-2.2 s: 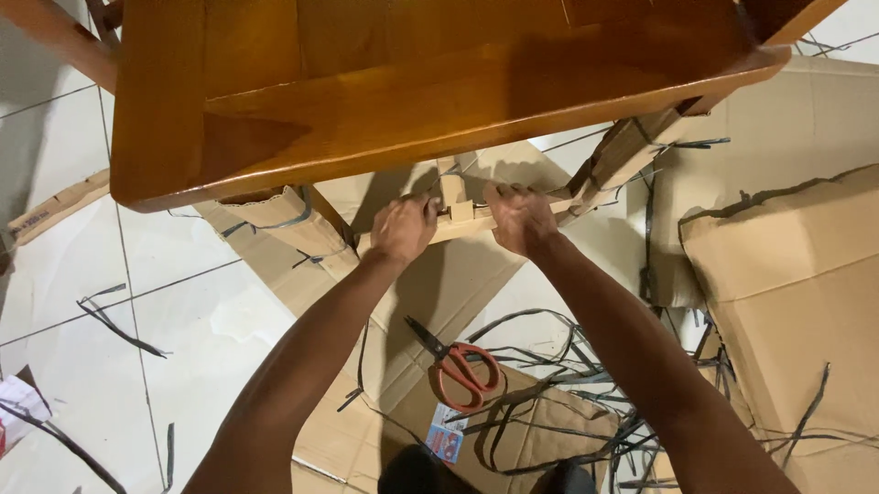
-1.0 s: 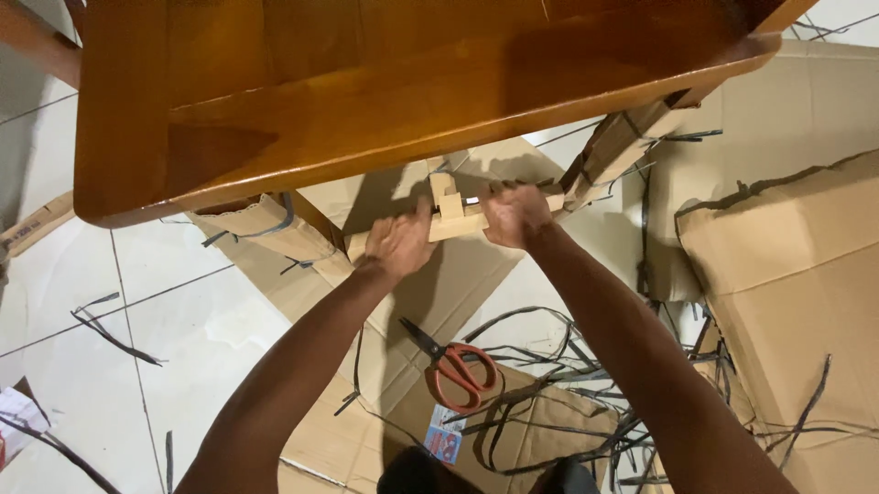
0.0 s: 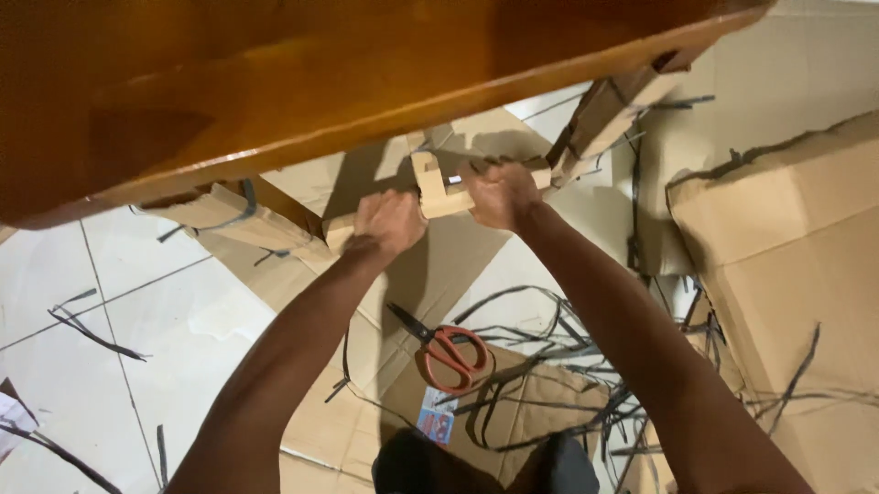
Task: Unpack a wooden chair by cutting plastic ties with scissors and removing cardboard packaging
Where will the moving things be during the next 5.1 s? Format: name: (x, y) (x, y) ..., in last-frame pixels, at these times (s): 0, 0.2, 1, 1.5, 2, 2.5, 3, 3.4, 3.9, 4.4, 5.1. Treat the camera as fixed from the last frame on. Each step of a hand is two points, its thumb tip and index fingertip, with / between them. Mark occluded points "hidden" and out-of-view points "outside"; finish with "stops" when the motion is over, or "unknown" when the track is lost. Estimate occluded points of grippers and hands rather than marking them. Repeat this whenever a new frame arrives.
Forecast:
short black plastic tie: hidden hidden hidden hidden hidden (562, 244) (577, 317) (574, 303) (576, 274) (541, 316) (524, 304)
left hand: (415, 224)/(412, 230) (421, 220)/(412, 217) (356, 216)/(349, 217) (363, 215)/(373, 209) (404, 231)/(374, 215) (403, 228)/(375, 209) (415, 226)/(379, 199) (479, 267)/(470, 250) (576, 299)/(566, 284) (484, 340)/(475, 343) (488, 357)/(475, 360)
right hand: (471, 206)/(478, 194) (477, 208)/(475, 189) (483, 203)/(482, 181) (482, 203)/(479, 183) (534, 297)/(533, 279) (582, 259)/(581, 263) (588, 320)/(592, 316) (582, 305)/(588, 300) (586, 278)/(578, 286) (602, 301)/(604, 300) (571, 315)/(578, 318)

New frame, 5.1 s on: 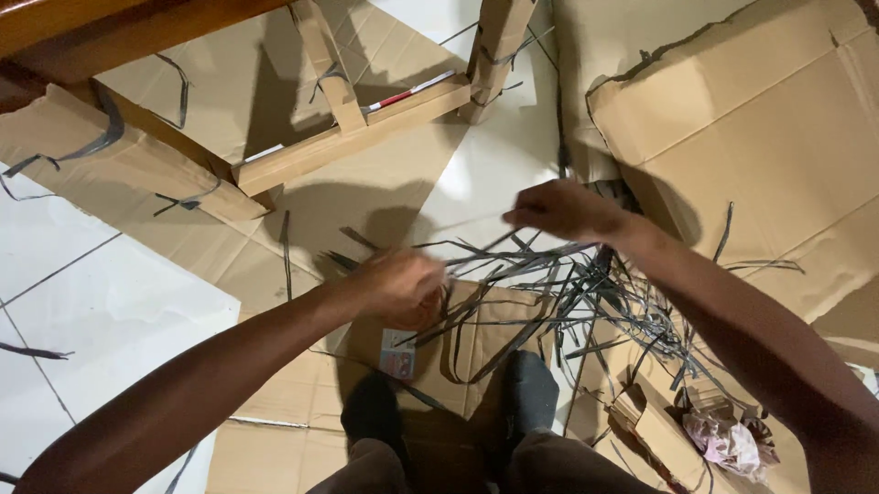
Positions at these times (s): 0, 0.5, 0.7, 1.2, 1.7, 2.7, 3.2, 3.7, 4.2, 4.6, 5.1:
short black plastic tie: (464, 224) (448, 299) (453, 307) (455, 329) hidden hidden hidden hidden hidden hidden hidden
long black plastic tie: hidden hidden hidden (551, 220) (539, 234) (500, 198) (449, 205) (458, 207) (459, 202) (471, 199) (494, 168)
left hand: (436, 283)/(425, 289) (432, 280)/(422, 289) (446, 290)/(437, 297) (433, 309)/(421, 316) (458, 306)/(478, 284) (453, 247)/(458, 214) (404, 186)/(404, 186) (354, 160)/(349, 166) (459, 202)/(463, 198) (448, 192)/(451, 188) (441, 126)/(442, 75)
right hand: (510, 225)/(518, 229) (503, 409)/(506, 408) (496, 439)/(512, 434) (554, 245)/(554, 238) (548, 235)/(547, 231) (510, 216)/(495, 217) (483, 217)/(478, 233) (540, 241)/(540, 243) (452, 216)/(438, 215) (488, 202)/(489, 216) (510, 174)/(503, 178)

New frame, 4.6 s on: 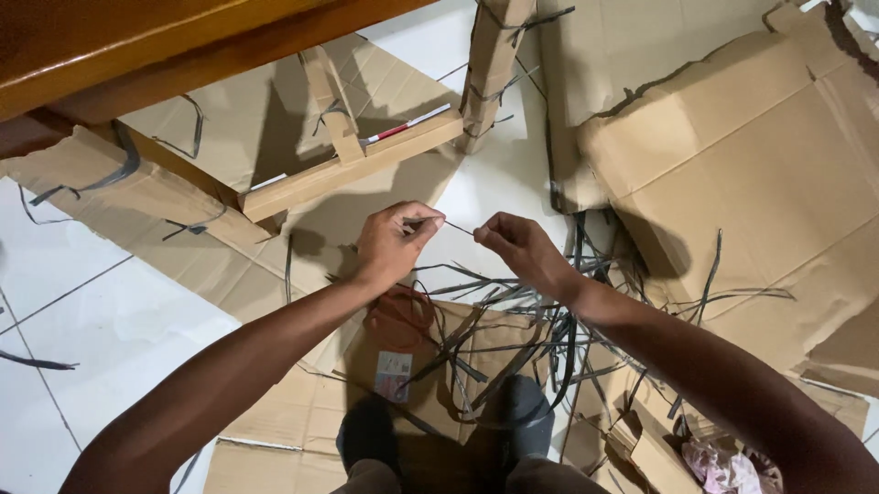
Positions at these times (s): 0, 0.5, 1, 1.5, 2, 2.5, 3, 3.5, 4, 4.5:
long black plastic tie: (460, 228) (485, 198) (471, 209) (439, 199) (441, 196) (440, 197) (439, 200) (443, 148) (441, 117) (426, 107)
left hand: (438, 221)/(441, 218) (434, 159)/(435, 113) (434, 160)/(418, 132) (426, 155)/(418, 133) (424, 150)/(418, 135) (435, 127)/(415, 115) (426, 107)/(427, 120) (427, 118)/(426, 126) (427, 115)/(421, 131) (425, 130)/(426, 127)
right hand: (475, 231)/(476, 245) (499, 204)/(493, 207) (443, 154)/(439, 161) (421, 133)/(429, 140) (426, 126)/(434, 138) (445, 120)/(437, 145) (438, 118)/(433, 149) (442, 143)/(437, 158) (438, 108)/(439, 121) (425, 90)/(425, 99)

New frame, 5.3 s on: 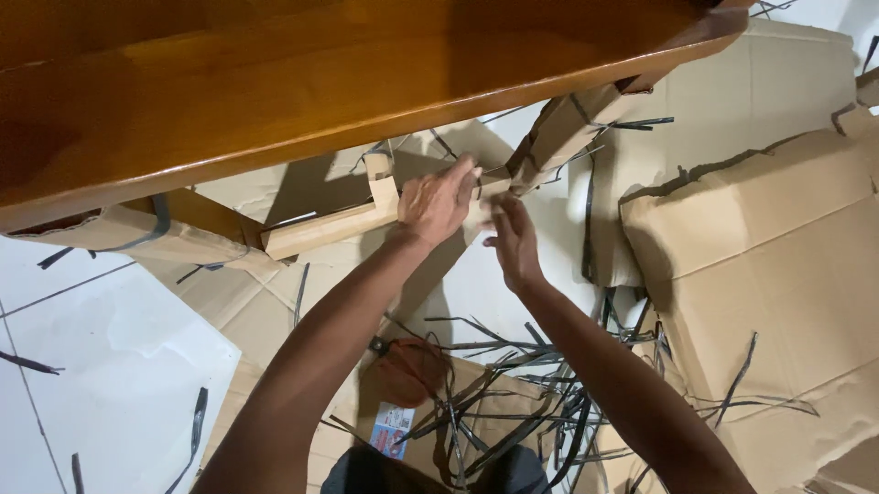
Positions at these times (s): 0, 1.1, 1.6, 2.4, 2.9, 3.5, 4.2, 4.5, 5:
long black plastic tie: (478, 187) (479, 191) (487, 213) (477, 199) (480, 191) (482, 193) (489, 197) (484, 198) (483, 190)
left hand: (469, 176)/(465, 178) (475, 162)/(477, 172) (486, 201)/(484, 207) (476, 227)/(478, 230) (470, 225)/(479, 221) (482, 216)/(481, 216) (485, 186)/(488, 193) (472, 204)/(481, 197) (475, 193)/(477, 188)
right hand: (497, 201)/(494, 194) (482, 213)/(477, 216) (486, 220)/(478, 223) (486, 194)/(484, 195) (487, 196)/(483, 199) (487, 207)/(487, 208) (482, 200)/(481, 204) (489, 197)/(486, 204) (487, 196)/(488, 199)

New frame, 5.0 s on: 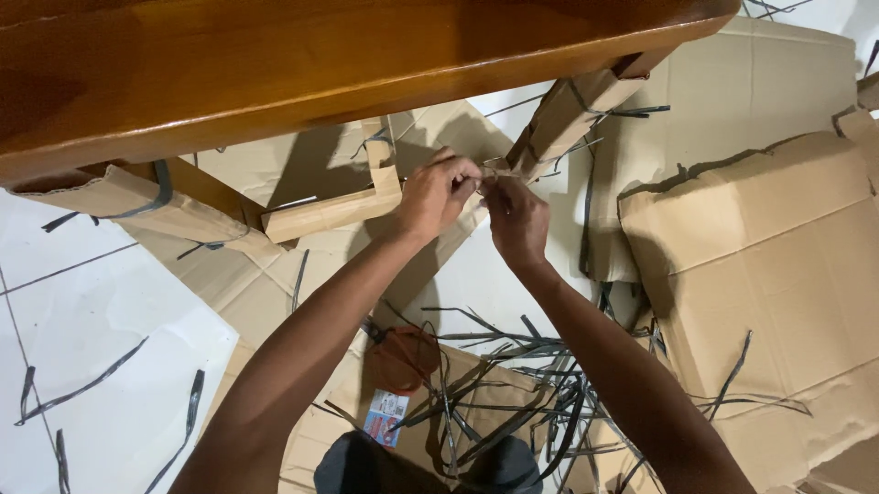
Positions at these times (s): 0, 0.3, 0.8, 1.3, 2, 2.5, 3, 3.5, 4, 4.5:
left hand: (476, 182)/(477, 177) (472, 181)/(481, 172) (465, 174)/(459, 190) (476, 199)/(470, 200) (468, 157)/(469, 167) (480, 143)/(474, 153) (475, 143)/(473, 148) (473, 141)/(473, 150) (479, 146)/(473, 159) (487, 159)/(485, 145)
right hand: (488, 185)/(488, 189) (483, 190)/(483, 197) (493, 180)/(489, 190) (493, 176)/(490, 192) (491, 191)/(496, 200) (492, 207)/(486, 204) (495, 210)/(488, 216) (529, 197)/(510, 191) (477, 197)/(479, 184) (486, 182)/(484, 177)

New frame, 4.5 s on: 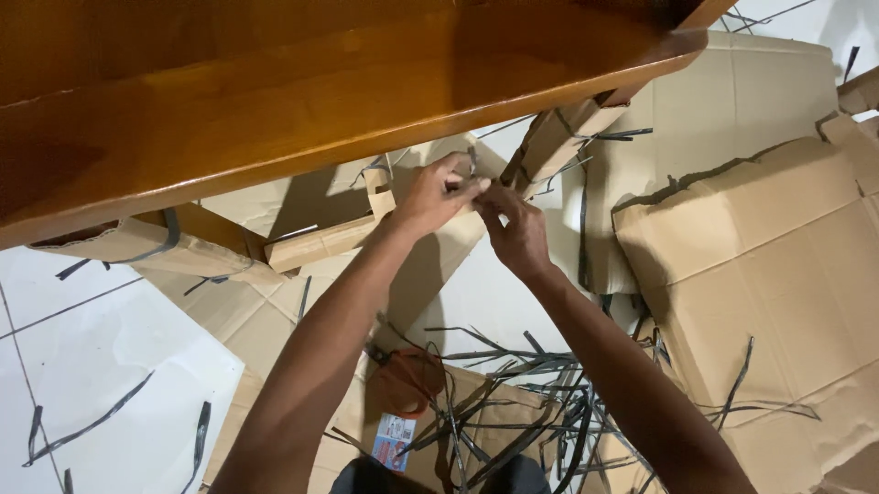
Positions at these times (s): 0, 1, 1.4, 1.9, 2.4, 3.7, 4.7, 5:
long black plastic tie: (477, 189) (476, 193) (479, 193) (475, 196) (474, 195) (476, 196) (474, 209) (475, 227)
left hand: (481, 182)/(478, 168) (470, 198)/(474, 143) (472, 201)/(474, 151) (470, 201)/(475, 156) (468, 200)/(471, 153) (468, 199)/(466, 202) (464, 191)/(459, 202) (448, 218)/(452, 207)
right hand: (481, 203)/(479, 199) (476, 201)/(477, 203) (486, 203)/(485, 206) (484, 193)/(490, 195) (482, 193)/(481, 193) (482, 194)/(479, 205) (479, 250)/(476, 251) (475, 297)/(474, 297)

